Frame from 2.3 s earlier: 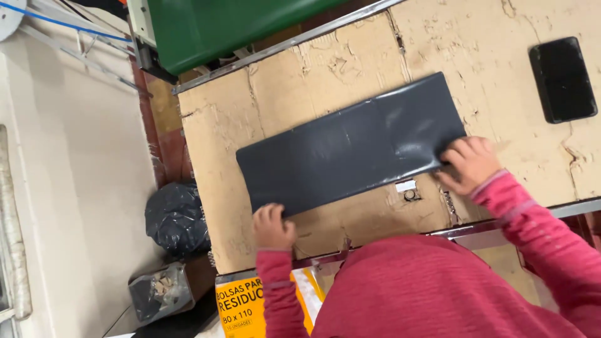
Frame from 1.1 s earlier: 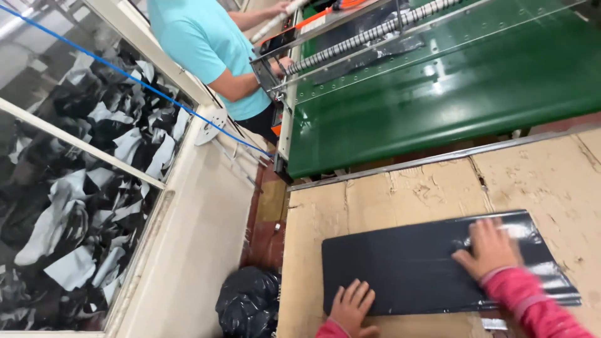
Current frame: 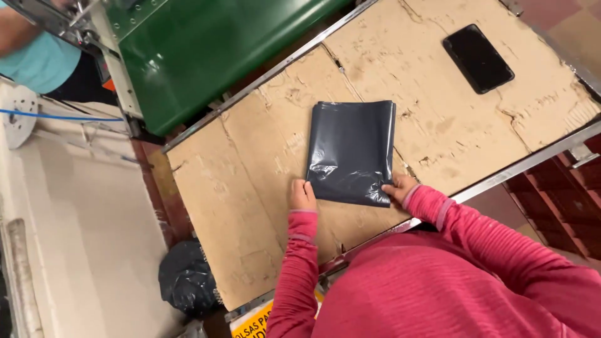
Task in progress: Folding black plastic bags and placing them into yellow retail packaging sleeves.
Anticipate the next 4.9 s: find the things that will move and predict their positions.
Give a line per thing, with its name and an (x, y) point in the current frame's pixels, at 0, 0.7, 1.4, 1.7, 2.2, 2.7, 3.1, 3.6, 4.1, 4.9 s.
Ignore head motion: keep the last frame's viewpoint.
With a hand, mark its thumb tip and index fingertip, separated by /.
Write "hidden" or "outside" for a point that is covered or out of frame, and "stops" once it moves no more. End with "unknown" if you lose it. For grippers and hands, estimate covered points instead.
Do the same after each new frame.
black plastic bag: (351, 152) (347, 172) (331, 167) (331, 169) (334, 167) (333, 186) (372, 191) (357, 186) (349, 189) (312, 198)
yellow packaging sleeve: (258, 325) (258, 325) outside outside outside outside (221, 172) (238, 165) (235, 170) (229, 164)
left hand: (306, 181)/(306, 183) (319, 181)/(311, 174) (318, 318)/(313, 320) (320, 320)/(311, 322) outside (210, 282)/(209, 281) (277, 183)/(273, 180) (284, 190)/(279, 182) (279, 204)/(268, 185) (267, 222)/(255, 211)
right hand: (383, 190)/(386, 192) (367, 132)/(351, 118) (350, 149)/(345, 139) (350, 150)/(343, 139) (353, 148)/(349, 139) (362, 167)/(353, 156) (414, 176)/(406, 168) (396, 172)/(393, 169) (383, 169)/(380, 167) (299, 147)/(303, 140)

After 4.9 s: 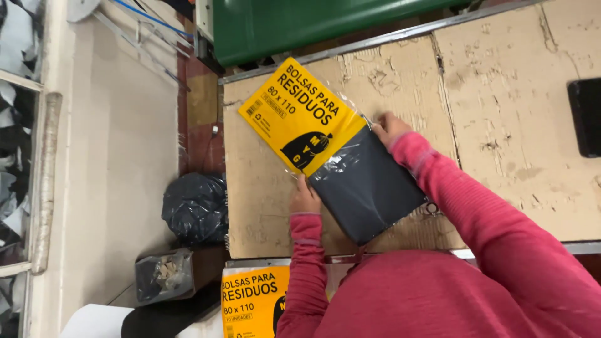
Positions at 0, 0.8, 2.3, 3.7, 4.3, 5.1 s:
black plastic bag: (364, 184) (404, 213) hidden hidden hidden hidden
yellow packaging sleeve: (300, 117) (399, 152) outside hidden hidden hidden
left hand: (309, 189)/(303, 174) (360, 219)/(368, 206) (513, 251)/(520, 258) (383, 233)/(387, 234) (334, 171)/(338, 168) (344, 154)/(346, 159)
right hand: (373, 128)/(379, 122) (454, 203)/(446, 199) outside (457, 164)/(463, 150) (443, 161)/(466, 132) (442, 163)/(464, 134)

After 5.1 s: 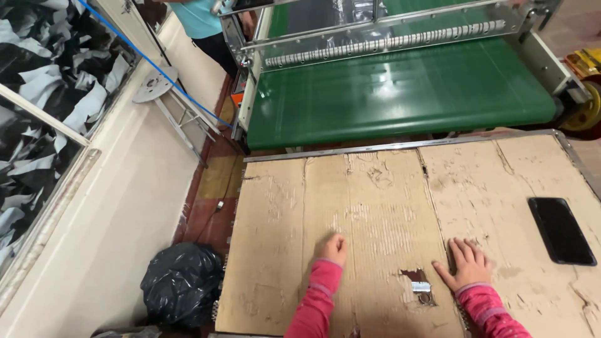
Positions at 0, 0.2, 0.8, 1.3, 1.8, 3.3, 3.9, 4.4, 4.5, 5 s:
black plastic bag: (333, 21) (333, 21) (333, 21) (361, 140) (383, 228) (378, 205) (376, 202) (371, 200) (374, 199) (381, 210)
left hand: (344, 243)/(345, 248) (354, 202)/(354, 202) (315, 151)/(329, 150) (315, 222)/(330, 218) unknown
right hand: (433, 264)/(450, 240) (436, 270)/(453, 244) (434, 268)/(452, 246) (438, 237)/(456, 212) (485, 326)/(479, 324) (425, 182)/(442, 170) (410, 149)/(415, 142) (434, 186)/(426, 185) (441, 187)/(429, 184) (405, 193)/(406, 171)

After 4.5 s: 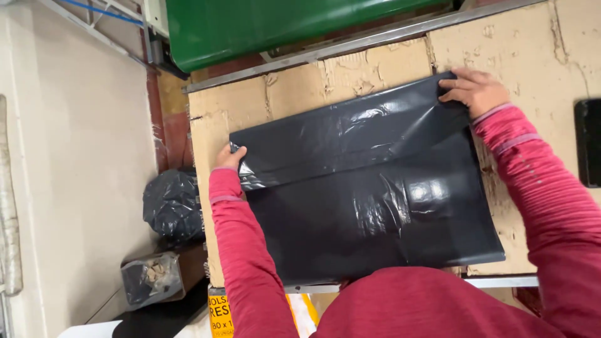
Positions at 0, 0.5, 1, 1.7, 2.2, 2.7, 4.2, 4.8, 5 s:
black plastic bag: (364, 183) (369, 192) (364, 172) (366, 181) (367, 176) (373, 180) (420, 228) (365, 194) (369, 190)
yellow packaging sleeve: (225, 315) (225, 315) (225, 315) (225, 315) (225, 315) (225, 315) (225, 315) outside (254, 330)
left hand: (243, 146)/(240, 145) (276, 140)/(265, 119) (230, 166)/(228, 162) (363, 206)/(354, 178) (354, 174)/(341, 145) (311, 226)/(307, 223) (391, 227)/(386, 216) (285, 328)/(285, 329) (297, 317)/(291, 315)
right hand: (457, 100)/(441, 97) (407, 111)/(410, 78) (480, 94)/(493, 100) (361, 210)/(366, 173) (350, 167)/(362, 133) (343, 236)/(337, 196) (442, 201)/(463, 162) (387, 196)/(392, 183) (392, 194)/(397, 185)

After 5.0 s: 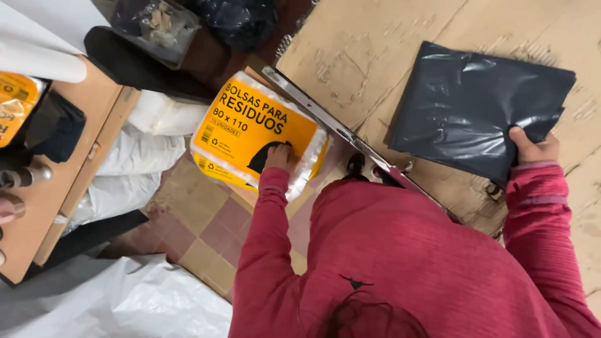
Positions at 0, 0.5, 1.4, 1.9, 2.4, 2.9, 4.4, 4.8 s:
black plastic bag: (481, 111) (471, 111) (467, 130) (475, 176) (509, 129) (443, 103) hidden hidden
yellow packaging sleeve: (255, 134) (256, 138) (307, 39) outside outside outside outside outside
left hand: (298, 158)/(291, 153) (301, 158)/(289, 147) (396, 27)/(394, 25) (475, 72)/(488, 64) (425, 66)/(440, 46) (407, 54)/(423, 25) (468, 168)/(480, 169) (537, 245)/(537, 252)
right hand: (513, 127)/(519, 126) (507, 125)/(514, 124) (512, 155)/(521, 145) (510, 211)/(511, 210) (519, 164)/(523, 162) (520, 46)/(522, 46) outside/(578, 224) outside

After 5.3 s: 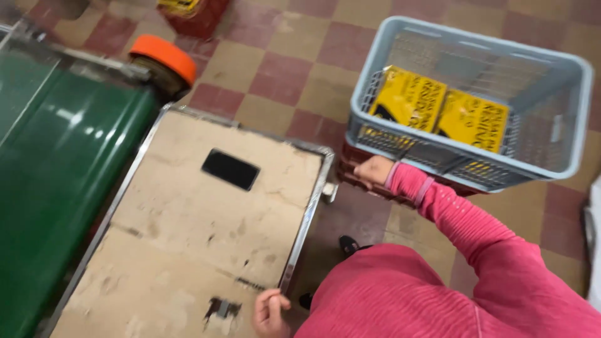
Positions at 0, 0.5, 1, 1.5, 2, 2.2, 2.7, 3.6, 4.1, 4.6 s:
black plastic bag: hidden outside outside outside outside outside outside outside outside (107, 298)
left hand: (274, 297)/(277, 292) outside outside outside outside outside outside (77, 318)/(92, 307) (42, 318)/(64, 296) outside
right hand: (356, 169)/(367, 184) (218, 263)/(220, 253) (226, 268)/(215, 243) (216, 258)/(226, 238) (215, 254)/(223, 235) (210, 256)/(216, 235) (202, 265)/(187, 238) (208, 266)/(195, 236) (203, 270)/(193, 242) (169, 236)/(163, 248)

